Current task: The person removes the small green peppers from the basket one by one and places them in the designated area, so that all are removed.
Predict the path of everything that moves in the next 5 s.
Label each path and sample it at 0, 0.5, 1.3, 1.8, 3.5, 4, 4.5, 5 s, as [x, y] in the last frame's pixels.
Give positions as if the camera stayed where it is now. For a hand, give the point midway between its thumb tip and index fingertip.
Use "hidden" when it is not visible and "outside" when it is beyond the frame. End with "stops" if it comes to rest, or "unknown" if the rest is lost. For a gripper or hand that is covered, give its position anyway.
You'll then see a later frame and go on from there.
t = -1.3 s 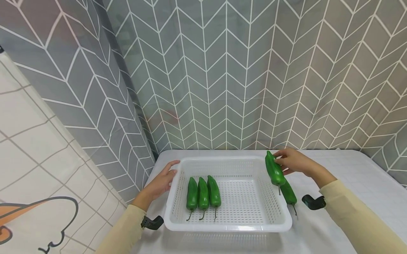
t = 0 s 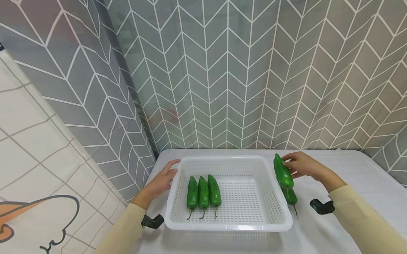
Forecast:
green pepper: [283, 173] [287, 175] [294, 180] [297, 183] hidden hidden [299, 190] [299, 190]
right hand: [284, 163] [289, 165] [295, 169] [297, 172] unknown

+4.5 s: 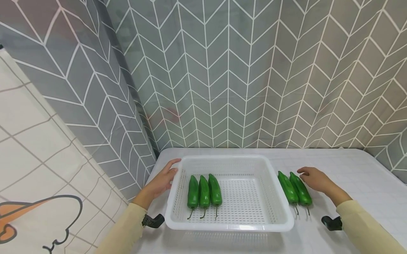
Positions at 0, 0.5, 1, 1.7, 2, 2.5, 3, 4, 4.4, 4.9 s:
right hand: [302, 176] [294, 170] [286, 165] [277, 157] [274, 153] [269, 151] [261, 149] [249, 148] [242, 149] [234, 154]

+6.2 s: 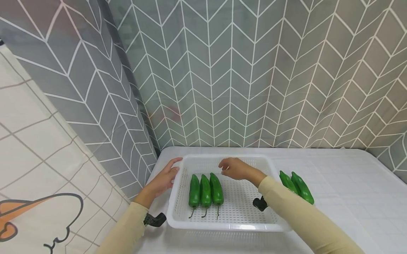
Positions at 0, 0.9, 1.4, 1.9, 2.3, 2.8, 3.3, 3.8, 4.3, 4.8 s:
green pepper: [217, 190] [217, 190] [217, 189] [217, 189] [218, 187] [221, 184] [226, 181] [230, 176] [236, 172] [242, 172]
right hand: [219, 172] [218, 181] [215, 183] [215, 182] [216, 180] [218, 177] [222, 174] [227, 167] [234, 164] [240, 163]

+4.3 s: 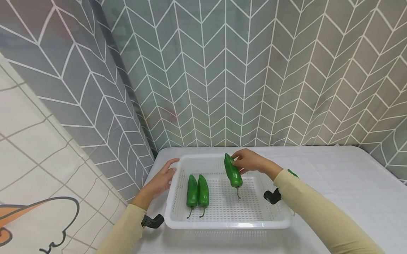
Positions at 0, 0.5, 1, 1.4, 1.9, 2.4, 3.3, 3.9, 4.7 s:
green pepper: [233, 171] [239, 170] [245, 167] [252, 165] [260, 164] [266, 164] [280, 166] [289, 169] [302, 176]
right hand: [231, 163] [236, 162] [243, 158] [251, 155] [260, 155] [266, 155] [280, 157] [291, 161] [303, 166]

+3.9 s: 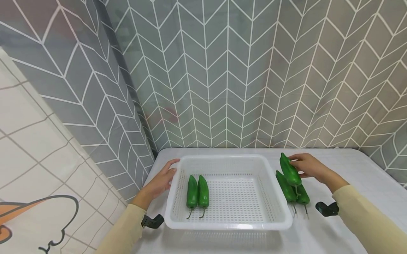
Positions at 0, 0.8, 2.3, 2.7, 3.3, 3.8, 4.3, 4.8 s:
green pepper: [290, 171] [302, 178] hidden hidden [309, 187] stops
right hand: [291, 162] [304, 168] unknown

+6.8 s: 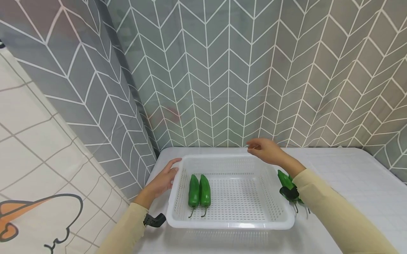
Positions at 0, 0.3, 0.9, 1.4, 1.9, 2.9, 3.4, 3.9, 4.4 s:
green pepper: [205, 191] [205, 191] [205, 191] [205, 191] [205, 191] [205, 191] [206, 191] [207, 184] [211, 181]
right hand: [247, 148] [239, 150] [228, 160] [219, 168] [213, 173] [205, 183] [203, 184] [205, 178] [209, 173]

